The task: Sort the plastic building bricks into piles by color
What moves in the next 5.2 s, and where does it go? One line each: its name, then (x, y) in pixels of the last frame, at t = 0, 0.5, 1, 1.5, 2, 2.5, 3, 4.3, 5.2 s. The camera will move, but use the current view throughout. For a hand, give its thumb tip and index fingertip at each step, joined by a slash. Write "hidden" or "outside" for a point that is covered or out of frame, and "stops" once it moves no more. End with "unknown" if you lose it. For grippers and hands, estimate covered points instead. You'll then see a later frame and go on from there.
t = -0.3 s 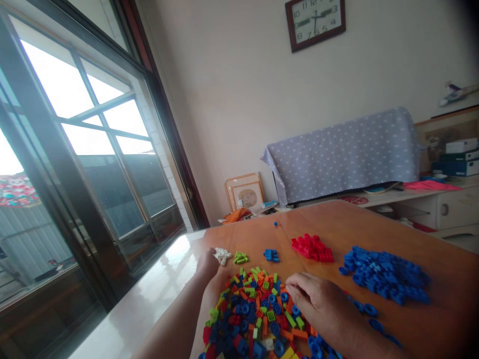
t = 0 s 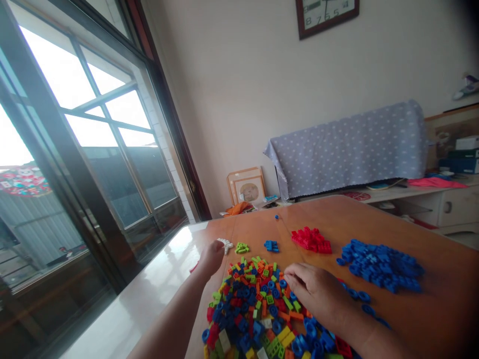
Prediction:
left hand: (222, 250)/(224, 249) (228, 273)/(229, 279) (244, 274)/(246, 279) (226, 267)/(232, 268) (235, 292)/(234, 289) (233, 286)/(234, 278) (256, 293)/(253, 289) (239, 281)/(242, 275) (224, 280)/(231, 280)
right hand: (289, 275)/(286, 283) (291, 279)/(289, 287) (289, 279)/(287, 288) (290, 278)/(290, 288) (290, 278)/(291, 288) (289, 279)/(290, 289) (281, 294)/(278, 297) (324, 259)/(319, 251) (323, 258)/(319, 239)

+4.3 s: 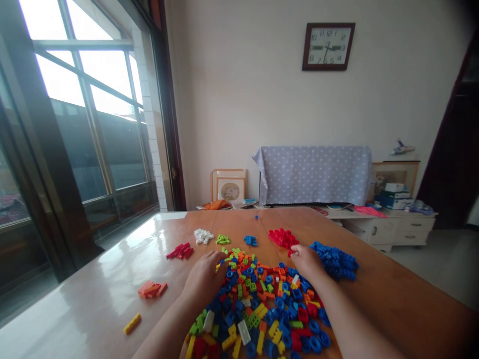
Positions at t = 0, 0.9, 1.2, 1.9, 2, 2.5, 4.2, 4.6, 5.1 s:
small red brick: hidden hidden hidden (215, 277) (217, 276) (245, 275) (292, 244) hidden hidden
left hand: (226, 263)/(228, 259) (211, 262)/(216, 263) (219, 275)/(218, 279) (221, 280)/(220, 279) (221, 279)/(222, 277) (238, 283)/(243, 276) (228, 261)/(228, 265) (226, 259)/(226, 261) (224, 259)/(224, 262)
right hand: (295, 253)/(291, 247) (295, 251)/(293, 237) (291, 254)/(288, 241) (283, 257)/(281, 247) (280, 258)/(276, 247) (247, 287)/(240, 279) (288, 232)/(289, 231) (301, 235)/(301, 234) (295, 258)/(296, 261)

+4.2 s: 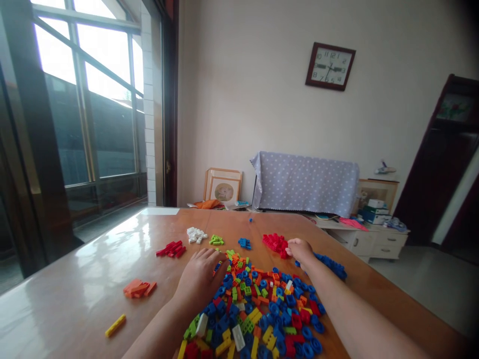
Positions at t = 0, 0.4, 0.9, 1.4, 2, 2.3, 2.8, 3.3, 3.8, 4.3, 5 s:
small blue brick: hidden hidden hidden hidden (308, 250) (328, 249) (326, 254) hidden hidden hidden hidden
right hand: (284, 238)/(285, 236) (297, 242)/(297, 240) (291, 264)/(291, 267) (286, 277)/(290, 278) (312, 251)/(308, 248) (329, 249)/(329, 248) (327, 256)/(326, 252) (321, 253)/(317, 252) (300, 273)/(301, 278) (301, 261)/(294, 257) (299, 262)/(291, 256)

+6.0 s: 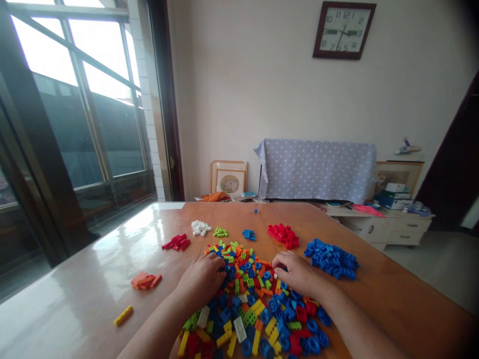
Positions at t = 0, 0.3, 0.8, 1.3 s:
right hand: (279, 270)/(277, 272) (277, 268)/(273, 271) (288, 267)/(288, 273) (281, 279)/(279, 284)

